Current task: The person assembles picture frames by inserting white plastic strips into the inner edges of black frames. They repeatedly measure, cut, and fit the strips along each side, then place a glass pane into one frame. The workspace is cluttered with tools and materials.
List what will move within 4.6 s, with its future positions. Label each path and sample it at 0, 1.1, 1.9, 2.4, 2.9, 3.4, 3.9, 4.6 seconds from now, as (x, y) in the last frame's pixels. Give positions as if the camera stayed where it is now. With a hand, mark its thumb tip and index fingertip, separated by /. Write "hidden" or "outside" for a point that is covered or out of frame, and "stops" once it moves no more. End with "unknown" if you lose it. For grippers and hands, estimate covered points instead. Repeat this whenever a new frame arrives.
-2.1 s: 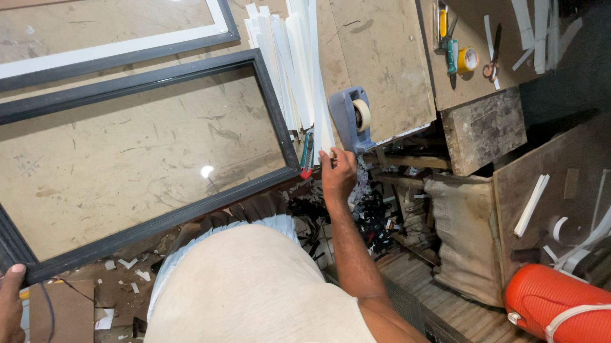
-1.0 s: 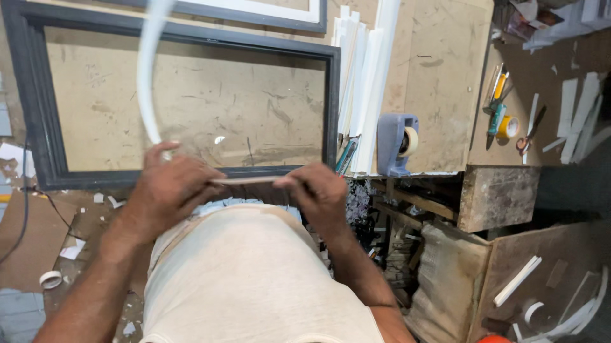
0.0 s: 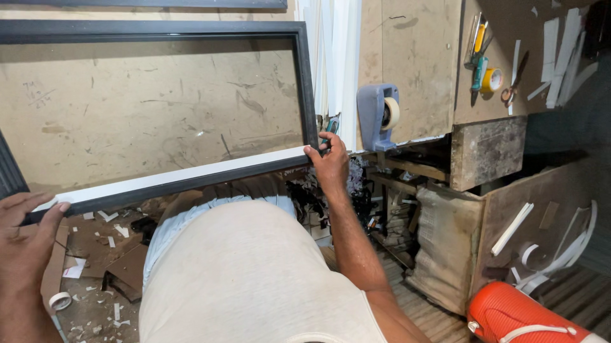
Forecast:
long white plastic strip: hidden (267, 46) (142, 55) (135, 41) stops
short white plastic strip: hidden hidden hidden hidden (340, 42) (298, 95) (294, 88) (301, 94)
left hand: (63, 210)/(49, 205) (215, 169)/(210, 139) outside outside outside (263, 127)/(259, 111) (286, 120)/(286, 100) (293, 128)/(293, 103)
right hand: (308, 148)/(323, 138) (283, 146)/(290, 145) (295, 48)/(291, 40) (315, 63)/(323, 48) (336, 82)/(337, 85) (296, 121)/(296, 118) (298, 122)/(310, 121) (389, 135)/(391, 137)

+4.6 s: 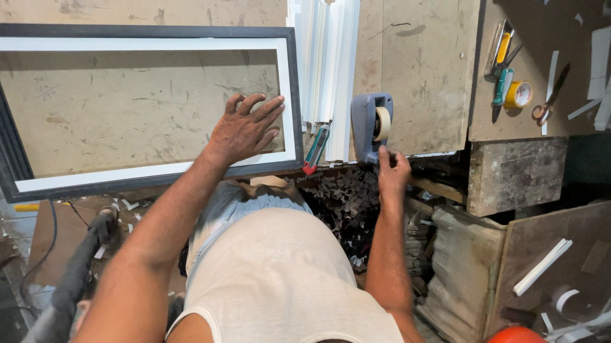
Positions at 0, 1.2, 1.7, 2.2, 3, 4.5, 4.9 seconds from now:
short white plastic strip: (285, 98) (285, 101) (280, 98) (276, 97) (283, 98) (286, 80) (286, 80)
left hand: (275, 132)/(277, 108) (274, 143)/(278, 110) (268, 155)/(277, 109) (268, 156)/(276, 110) (272, 151)/(277, 109) (332, 147)/(330, 137) (291, 85)/(291, 84)
right hand: (383, 146)/(386, 149) (376, 170)/(380, 170) (290, 161)/(300, 150) (287, 155)/(302, 148) (375, 157)/(386, 157) (331, 155)/(337, 142) (298, 86)/(303, 69)

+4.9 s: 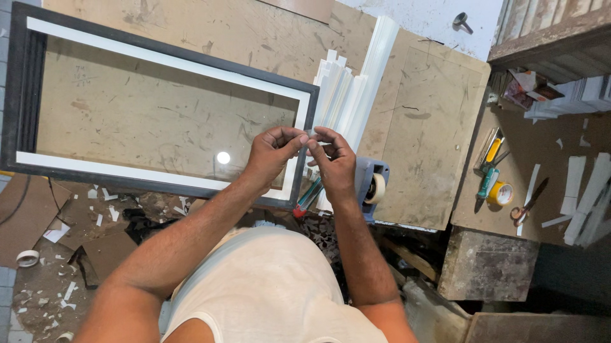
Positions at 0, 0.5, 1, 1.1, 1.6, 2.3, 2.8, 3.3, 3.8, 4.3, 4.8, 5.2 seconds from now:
short white plastic strip: hidden hidden hidden hidden hidden hidden hidden hidden (339, 118) (339, 126) (284, 165) (135, 109)
left hand: (304, 140)/(305, 138) (299, 114)/(289, 95) (300, 117)/(289, 95) (300, 117)/(289, 95) (299, 117)/(300, 93) (300, 116)/(298, 79) (328, 158)/(316, 152) (325, 155)/(320, 140) (319, 143)/(321, 140) (327, 137)/(318, 135) (269, 164)/(275, 182) (95, 122)/(131, 140)
right hand: (311, 143)/(319, 129) (309, 90)/(308, 91) (301, 92)/(306, 90) (299, 92)/(305, 88) (365, 156)/(385, 151) (373, 216)/(369, 217) (366, 224)/(369, 227) (350, 238)/(352, 239) (352, 242)/(355, 241) (351, 235)/(356, 233) (293, 174)/(322, 147) (118, 119)/(156, 96)

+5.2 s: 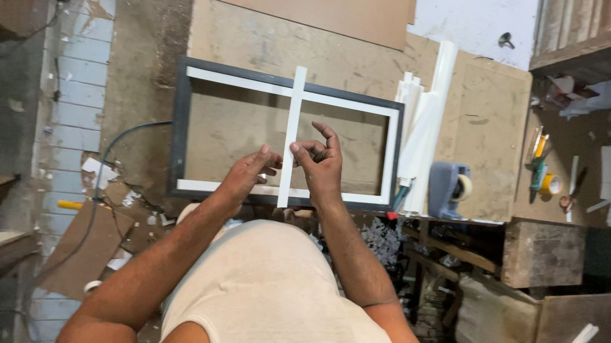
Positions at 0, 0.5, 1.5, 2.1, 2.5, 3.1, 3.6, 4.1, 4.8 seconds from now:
black picture frame: (286, 139) (286, 139) (286, 139) (286, 139) (286, 139) (286, 139) (279, 141) (266, 139) (280, 138)
short white plastic strip: (292, 136) (200, 127) (190, 126) (191, 126) (190, 124) stops
left hand: (264, 150)/(280, 163) (121, 158)/(139, 163) (182, 173)/(185, 145) (182, 184)/(187, 146) (181, 182)/(185, 145) (181, 178)/(186, 146) (186, 171)/(173, 152) (171, 194)/(166, 192) (204, 174)/(192, 166)
right hand: (294, 146)/(313, 124) (198, 134)/(217, 114) (217, 188)/(218, 186) (187, 186)/(205, 176) (186, 183)/(203, 184) (187, 202)/(212, 193) (419, 208)/(432, 212) (463, 213)/(455, 214) (441, 226)/(442, 229)

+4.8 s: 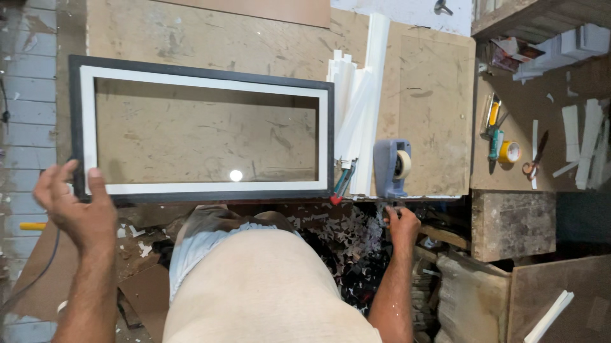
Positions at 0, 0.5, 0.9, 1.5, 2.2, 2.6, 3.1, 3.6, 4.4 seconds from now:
black picture frame: (205, 131) (218, 128) stops
short white plastic strip: (89, 129) (89, 129) (89, 129) (83, 83) (78, 76) (75, 75) (66, 74) (62, 73) (47, 69)
left hand: (95, 175)/(80, 168) (172, 150)/(169, 140) (87, 92)/(94, 93) (121, 104)/(103, 86) (142, 109)/(102, 81) (146, 108)/(110, 88) (149, 115)/(98, 78) (147, 113)/(109, 81) (144, 112)/(96, 75)
right hand: (389, 206)/(391, 209) (175, 163)/(177, 144) (84, 94)/(91, 84) (89, 65)/(94, 59) (84, 57)/(94, 58) (83, 67)/(92, 64) (90, 65)/(107, 61) (75, 75)/(82, 62) (137, 89)/(160, 65)

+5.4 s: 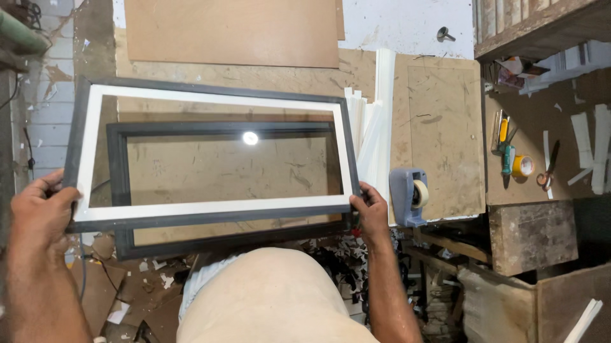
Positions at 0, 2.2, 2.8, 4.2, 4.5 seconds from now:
black picture frame: (215, 152) (230, 81) stops
clear glass pane: (444, 138) (480, 174) (243, 185) (226, 179) (222, 188)
right hand: (351, 195)/(355, 181) (590, 273)/(589, 266) (386, 216)/(388, 202) (344, 218)/(355, 204) (365, 217)/(373, 213)

